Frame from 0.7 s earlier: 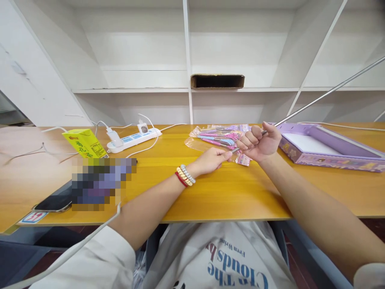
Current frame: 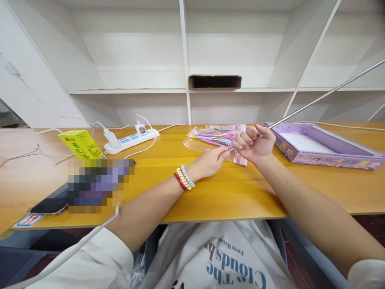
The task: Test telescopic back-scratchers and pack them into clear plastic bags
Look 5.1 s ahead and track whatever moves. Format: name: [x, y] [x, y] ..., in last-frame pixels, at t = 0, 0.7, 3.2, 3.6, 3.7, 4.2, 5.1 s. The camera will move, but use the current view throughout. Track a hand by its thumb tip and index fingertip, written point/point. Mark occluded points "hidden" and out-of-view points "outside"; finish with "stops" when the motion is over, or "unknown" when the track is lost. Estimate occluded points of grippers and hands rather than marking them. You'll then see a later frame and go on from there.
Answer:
yellow-claw telescopic back-scratcher: [307, 106] [312, 105] [225, 127] [221, 129] [221, 129] [218, 126] [223, 124]
yellow handle sleeve: hidden hidden hidden [140, 151] [143, 148] [144, 149] [148, 151]
right hand: [258, 124]/[258, 139] [269, 120]/[263, 137] [306, 123]/[313, 121] [305, 129]/[305, 130] [300, 130]/[301, 132] [303, 127]/[304, 126] [318, 122]/[325, 120]

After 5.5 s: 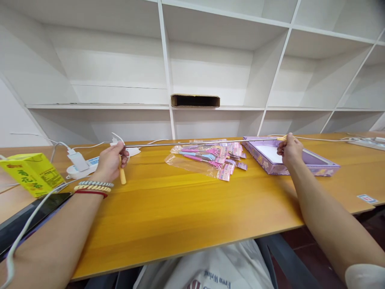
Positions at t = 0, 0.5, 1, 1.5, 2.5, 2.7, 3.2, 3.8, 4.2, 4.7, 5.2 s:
yellow-claw telescopic back-scratcher: [206, 142] [206, 143] [226, 144] [264, 136] [270, 140] [269, 140] [265, 140] [254, 139] [256, 133] [259, 140] [257, 145]
yellow handle sleeve: [123, 175] [124, 176] [124, 181] [172, 174] [175, 171] [175, 171] hidden hidden hidden hidden hidden
left hand: [125, 144]/[125, 149] [124, 147]/[125, 149] [143, 151]/[140, 157] [179, 178]/[181, 172] [180, 174]/[182, 170] [179, 171]/[182, 167] [180, 172]/[183, 169] [173, 168]/[175, 170] [172, 166]/[170, 173] [174, 170]/[177, 173] [169, 167]/[167, 172]
right hand: [290, 133]/[287, 140] [280, 140]/[281, 138] [290, 136]/[294, 136] [228, 142]/[226, 148] [232, 147]/[230, 151] [232, 147]/[229, 151] [229, 147]/[227, 152] [244, 136]/[243, 142] [243, 139]/[262, 126] [240, 142]/[243, 146] [232, 153]/[240, 153]

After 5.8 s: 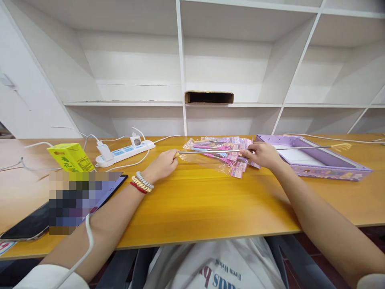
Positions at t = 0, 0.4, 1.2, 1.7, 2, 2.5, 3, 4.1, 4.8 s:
yellow-claw telescopic back-scratcher: [265, 150] [262, 148] [252, 155] [242, 148] [235, 153] [220, 153] [210, 160] [170, 165] [175, 176]
yellow handle sleeve: hidden [166, 143] hidden hidden hidden [175, 176] stops
left hand: [177, 158]/[180, 157] [166, 147]/[168, 147] [183, 158]/[182, 153] [179, 162]/[179, 162] [176, 162]/[170, 166] [195, 163]/[193, 162] [198, 168]/[203, 163] [174, 162]/[168, 162] [183, 161]/[172, 162]
right hand: [241, 151]/[250, 157] [244, 146]/[254, 154] [232, 158]/[243, 162] [287, 129]/[301, 122] [316, 137]/[309, 140] [250, 141]/[246, 144] [222, 160]/[223, 146] [219, 178]/[215, 171] [231, 165]/[229, 167]

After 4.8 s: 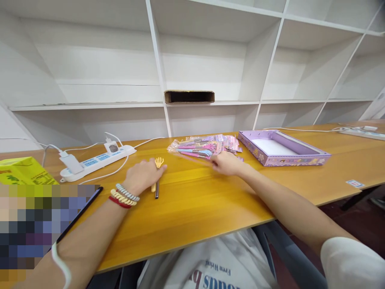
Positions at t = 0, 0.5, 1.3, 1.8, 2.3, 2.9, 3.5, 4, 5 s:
pink telescopic back-scratcher: hidden hidden hidden hidden hidden hidden [201, 156] [200, 155] [192, 167]
clear plastic bag with pink header: hidden hidden hidden hidden hidden hidden [207, 157] [206, 156] [208, 175]
left hand: [166, 166]/[154, 167] [94, 141]/[141, 158] [206, 159]/[202, 161] [169, 164]/[161, 160] [169, 166]/[166, 163] [165, 171]/[160, 167] [164, 164]/[160, 160] [178, 159]/[175, 146] [173, 159]/[174, 154]
right hand: [216, 164]/[214, 166] [299, 130]/[295, 129] unknown

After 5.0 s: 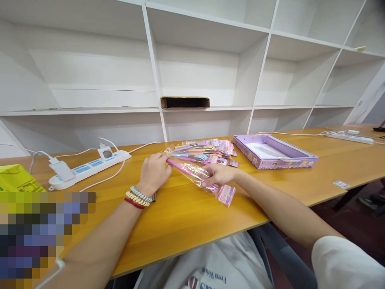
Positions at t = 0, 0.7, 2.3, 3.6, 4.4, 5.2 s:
pink telescopic back-scratcher: [188, 172] [194, 163] [203, 159] [205, 154] [194, 156] [171, 138]
clear plastic bag with pink header: [203, 179] [205, 162] [217, 154] [209, 154] [213, 147] [220, 147]
left hand: [169, 164]/[170, 158] [177, 167]/[173, 169] [188, 170]/[189, 170] [175, 162]/[174, 164] [179, 166]/[182, 164] [156, 153]/[157, 153]
right hand: [204, 186]/[203, 182] [214, 163]/[208, 153] [210, 152]/[204, 157] [220, 141]/[219, 150] [233, 134]/[221, 143] [235, 136]/[237, 140]

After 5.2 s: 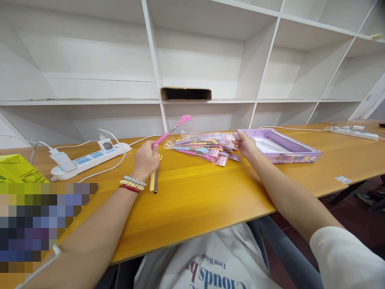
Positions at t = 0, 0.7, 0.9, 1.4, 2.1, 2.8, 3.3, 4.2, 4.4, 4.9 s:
pink telescopic back-scratcher: [171, 131] [191, 153] [193, 154] [194, 158] [195, 162] [203, 142] [222, 133] [206, 137] [206, 139] [204, 139]
clear plastic bag with pink header: [221, 140] [219, 167] [219, 169] [224, 168] stops
left hand: [156, 145]/[158, 146] [175, 156]/[174, 159] [177, 156]/[178, 156] [187, 160]/[183, 159] [192, 164]/[190, 161] [173, 148]/[167, 155] [131, 141]/[130, 151] [117, 144]/[120, 153] [115, 145]/[118, 152] [142, 141]/[137, 155]
right hand: [237, 129]/[239, 134] [206, 157]/[202, 147] [207, 154]/[203, 152] [204, 159]/[203, 159] [202, 163]/[201, 163] [220, 136]/[223, 140] unknown

